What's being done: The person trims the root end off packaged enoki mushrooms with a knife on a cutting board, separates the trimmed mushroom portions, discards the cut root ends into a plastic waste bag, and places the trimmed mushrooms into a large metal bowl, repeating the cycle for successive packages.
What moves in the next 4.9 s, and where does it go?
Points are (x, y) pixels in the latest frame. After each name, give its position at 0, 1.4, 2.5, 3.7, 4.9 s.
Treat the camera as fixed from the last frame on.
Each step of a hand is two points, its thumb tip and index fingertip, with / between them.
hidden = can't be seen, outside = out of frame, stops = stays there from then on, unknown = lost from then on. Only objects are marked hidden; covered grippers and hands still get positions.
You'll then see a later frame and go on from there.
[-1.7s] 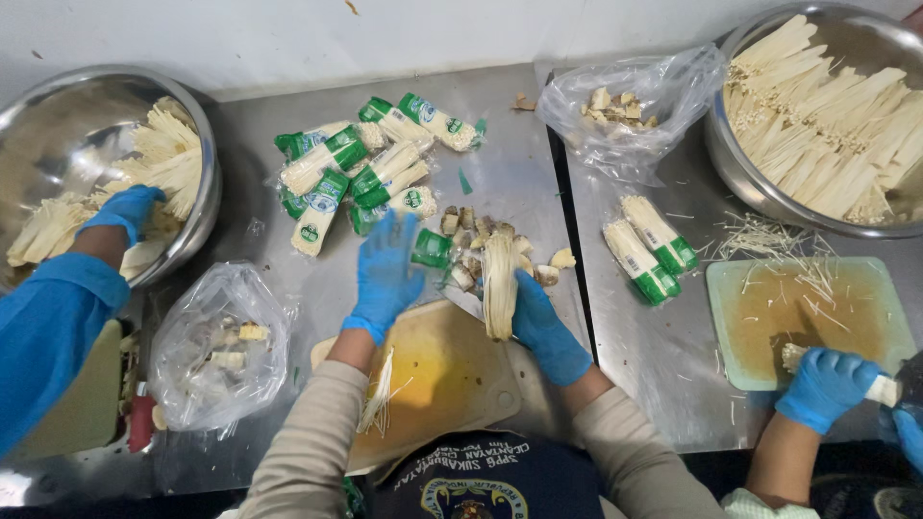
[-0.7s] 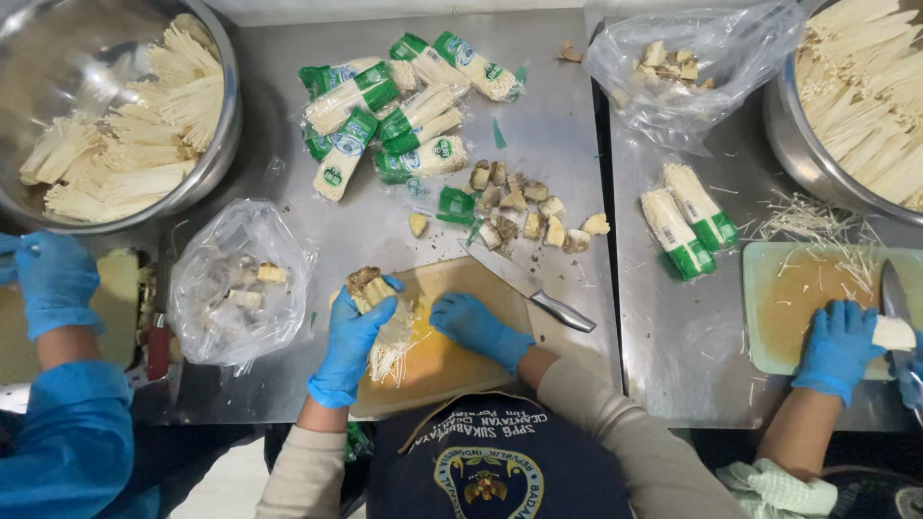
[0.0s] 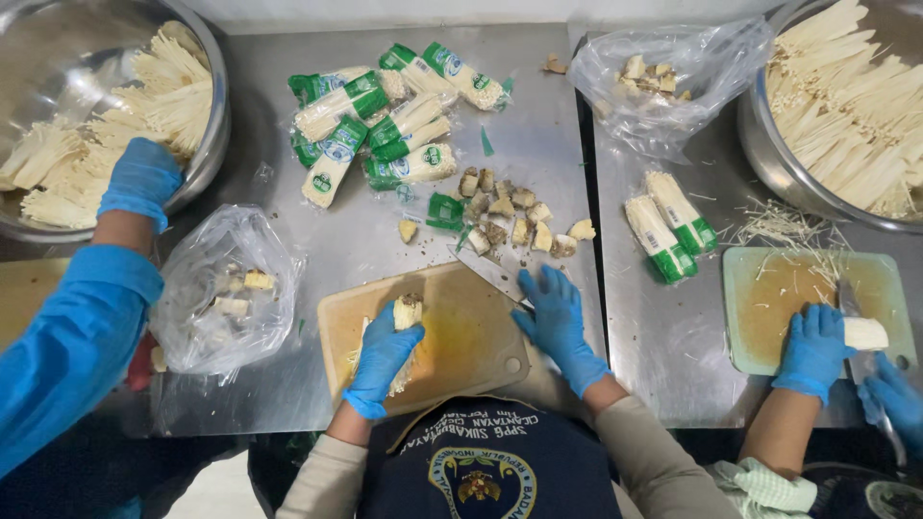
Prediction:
enoki mushroom bunch: (404, 332) (447, 307) (442, 308) (431, 331) (433, 336)
steel kitchen knife: (509, 288) (512, 300) (479, 303) (485, 316) (485, 316)
left hand: (420, 328)/(413, 306) (471, 320)/(452, 285) (467, 314)/(449, 289) (440, 343)/(434, 296) (423, 315)/(404, 276)
right hand: (516, 313)/(524, 276) (517, 345)/(519, 322) (487, 328)/(483, 319) (455, 330)/(452, 321) (415, 351)/(415, 295)

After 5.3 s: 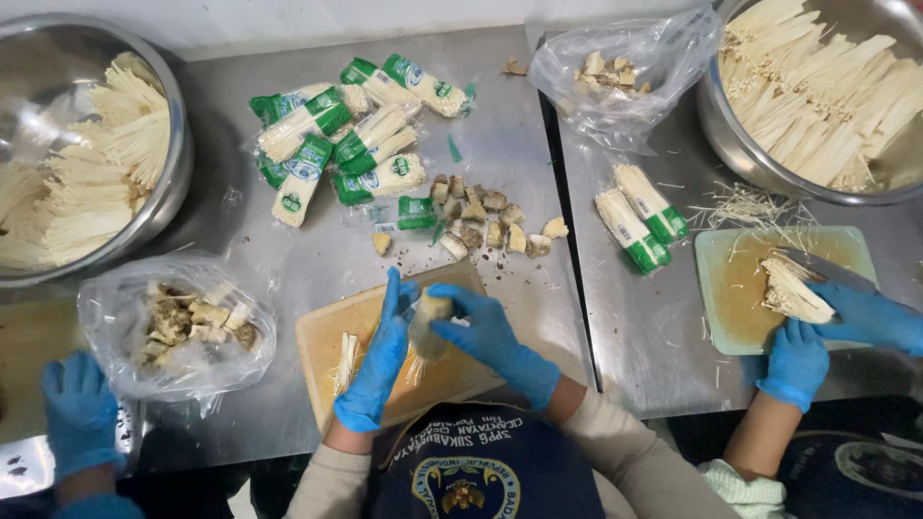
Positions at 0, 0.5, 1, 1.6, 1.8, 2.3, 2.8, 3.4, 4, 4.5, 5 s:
enoki mushroom bunch: (428, 323) (644, 230) (663, 234) (658, 232) (658, 232) (658, 232) (658, 232) (658, 232) hidden hidden hidden
steel kitchen knife: (452, 326) (452, 326) (452, 326) (459, 289) (497, 265) (499, 293) (496, 303) stops
enoki mushroom bundle: (301, 179) (301, 179) (301, 179) (301, 179) (301, 179) (310, 173) (400, 249) (462, 355) (493, 349) (502, 356) (481, 333)
cut mushroom root end: (452, 299) (452, 299) (452, 299) (468, 282) (508, 251) (499, 269) hidden hidden hidden hidden hidden
left hand: (405, 318)/(394, 275) (435, 338)/(421, 322) (388, 362)/(379, 369) (389, 363)/(355, 328) (388, 348)/(355, 319) (334, 214)/(288, 175) (411, 299)/(384, 263) (462, 320)/(464, 315) (495, 316)/(492, 309) (514, 334)/(507, 331) (476, 301)/(475, 302)
right hand: (436, 325)/(434, 292) (671, 213)/(677, 190) (691, 214)/(721, 195) (512, 325)/(506, 304) (543, 297)/(540, 284) (533, 323)/(528, 301) (485, 283)/(481, 255) (490, 316)/(488, 310) (516, 295)/(510, 291) (533, 309)/(528, 301) (517, 294)/(516, 288)

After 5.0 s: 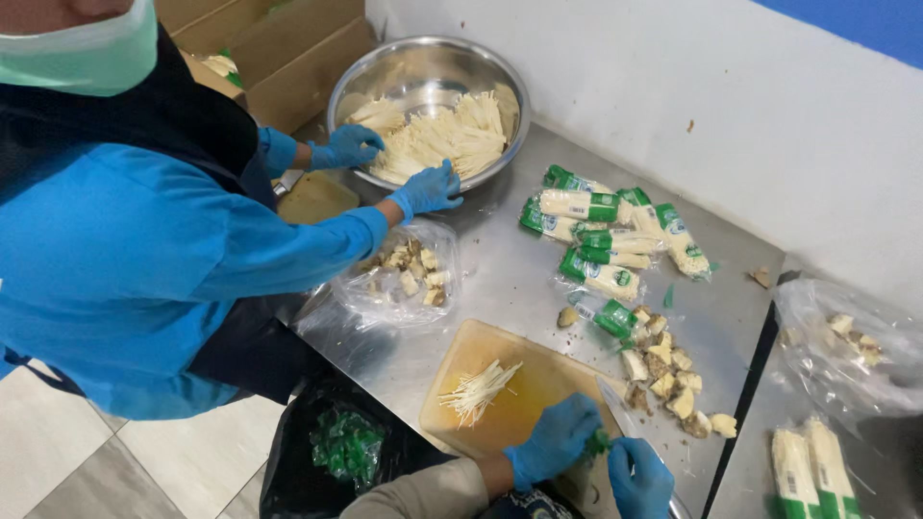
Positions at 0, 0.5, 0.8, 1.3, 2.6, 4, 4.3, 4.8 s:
steel kitchen knife: (622, 418) (622, 418) (622, 418) (622, 418) (622, 418) (605, 430) (574, 427) (576, 437)
enoki mushroom bundle: (591, 450) (513, 369) (486, 401) (493, 433) (659, 402) (539, 410) (537, 409) (533, 415)
empty green and clear wrapper: hidden hidden hidden hidden (538, 325) (556, 258) stops
torn green wrapper scrap: hidden (724, 457) (706, 310) stops
left hand: (596, 421)/(592, 421) (471, 301)/(475, 304) (481, 317)/(486, 324) (509, 373)/(523, 383) (509, 298)/(513, 296) (535, 439)/(548, 380) (541, 434)/(541, 384) (546, 439)/(549, 401)
right hand: (617, 447)/(619, 441) (738, 459)/(723, 459) (697, 370)/(717, 351) (651, 438)/(648, 414) (687, 402)/(686, 383) (581, 476)/(592, 458) (557, 471)/(567, 457) (556, 483)/(569, 469)

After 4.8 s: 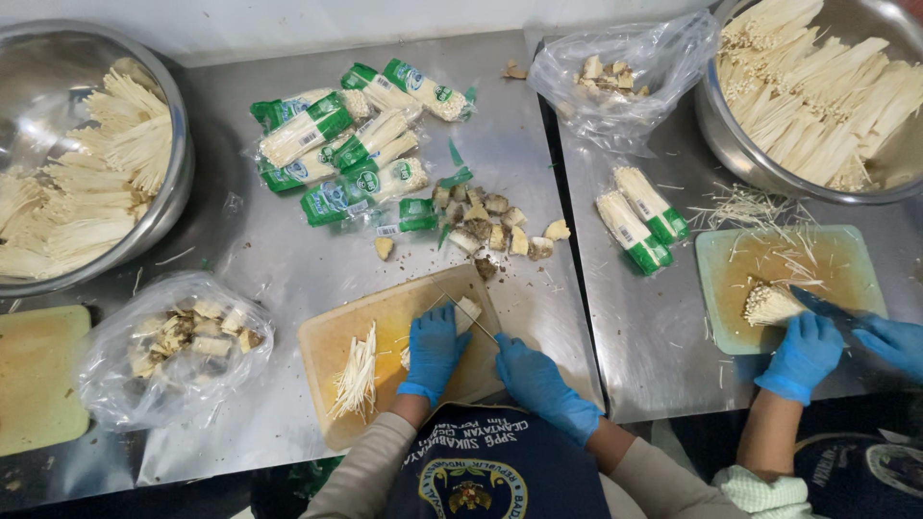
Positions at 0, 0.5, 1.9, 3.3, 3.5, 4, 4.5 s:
enoki mushroom bundle: (444, 329) (445, 330) (399, 336) (650, 228) stops
left hand: (470, 333)/(450, 304) (448, 345)/(414, 336) (407, 343)/(399, 312) (402, 349)/(395, 346) (379, 360)/(368, 360) (415, 188)/(428, 163) (414, 167)/(417, 164)
right hand: (497, 361)/(500, 341) (500, 360)/(501, 340) (485, 351)/(486, 324) (678, 191)/(700, 178) (606, 233)/(614, 221) (479, 343)/(478, 336) (490, 338)/(486, 331)

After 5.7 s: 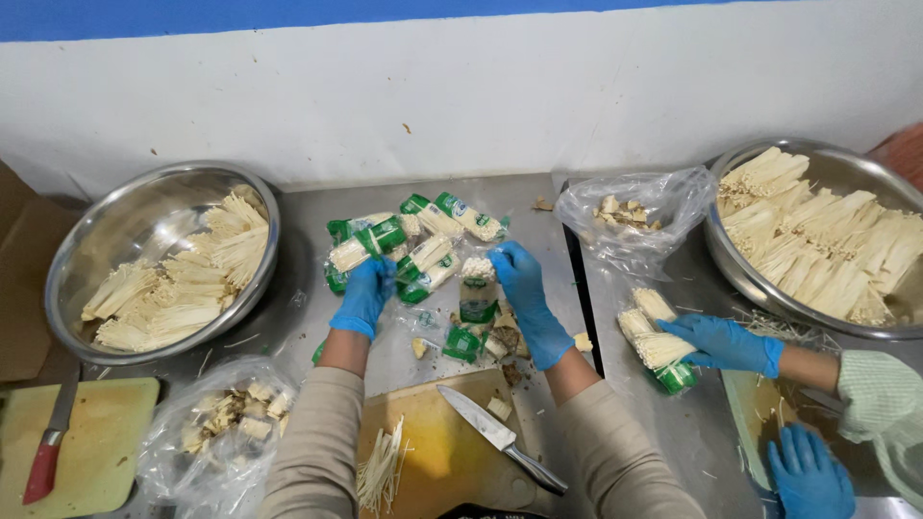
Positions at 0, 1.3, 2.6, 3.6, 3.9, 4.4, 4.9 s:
green and clear enoki package: (477, 290) (472, 373) (476, 470) (485, 458) stops
left hand: (397, 265)/(388, 250) (446, 366)/(444, 357) (454, 396)/(462, 388) (472, 420)/(469, 422) (470, 415)/(471, 423) (468, 428)/(463, 421) (465, 423)/(465, 424)
right hand: (493, 253)/(493, 258) (499, 346)/(494, 353) (498, 421)/(473, 417) (513, 412)/(480, 411) (530, 408)/(483, 406) (497, 417)/(471, 421) (516, 414)/(478, 414)

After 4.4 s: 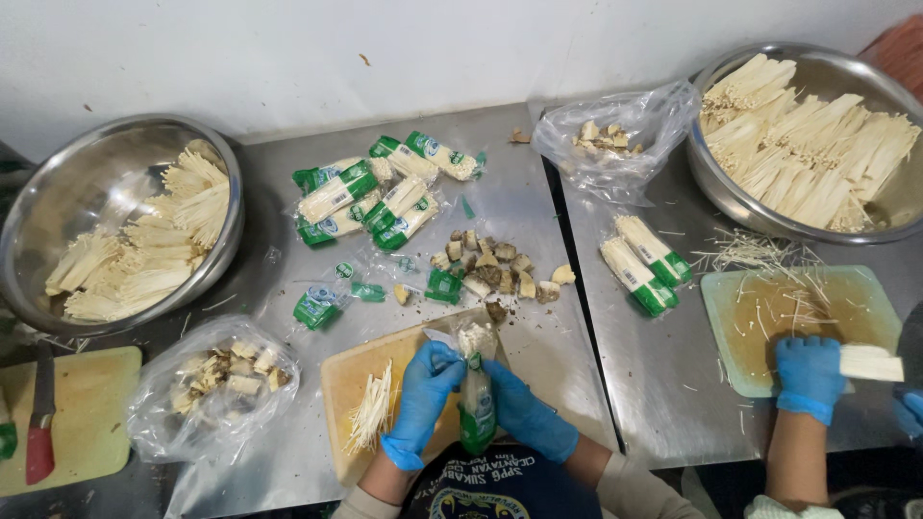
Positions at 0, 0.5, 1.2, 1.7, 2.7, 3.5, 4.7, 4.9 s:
green and clear enoki package: (476, 386) (479, 390) (479, 394) (472, 395) (473, 396) (472, 391) (481, 340) (477, 336)
left hand: (460, 367)/(454, 361) (456, 363)/(456, 365) (469, 363)/(468, 368) (455, 362)/(452, 350) (455, 330)/(459, 326) (456, 349)/(456, 316) (461, 390)/(461, 368) (450, 373)/(459, 375)
right hand: (487, 355)/(462, 361) (505, 350)/(468, 354) (488, 361)/(467, 359) (482, 362)/(463, 361) (487, 361)/(462, 364) (491, 358)/(471, 354) (507, 310)/(490, 305) (510, 304)/(493, 294)

